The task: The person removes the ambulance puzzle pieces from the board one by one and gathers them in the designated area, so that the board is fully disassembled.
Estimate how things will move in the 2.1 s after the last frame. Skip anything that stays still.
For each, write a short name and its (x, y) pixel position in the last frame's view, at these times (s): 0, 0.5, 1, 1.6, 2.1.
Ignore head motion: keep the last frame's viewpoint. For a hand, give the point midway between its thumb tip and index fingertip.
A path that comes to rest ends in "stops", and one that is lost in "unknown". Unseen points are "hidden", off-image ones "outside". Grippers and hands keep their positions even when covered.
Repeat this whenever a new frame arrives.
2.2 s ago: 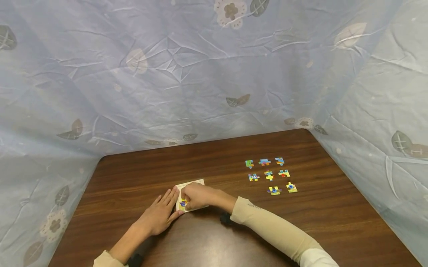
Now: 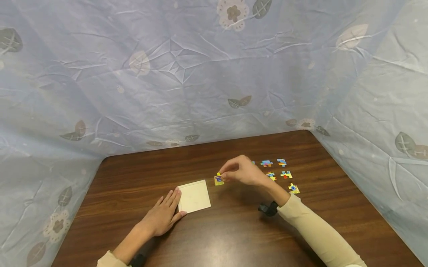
yellow and blue puzzle piece: (219, 180) (247, 182) (260, 190) stops
right hand: (220, 176) (249, 178) (260, 184) stops

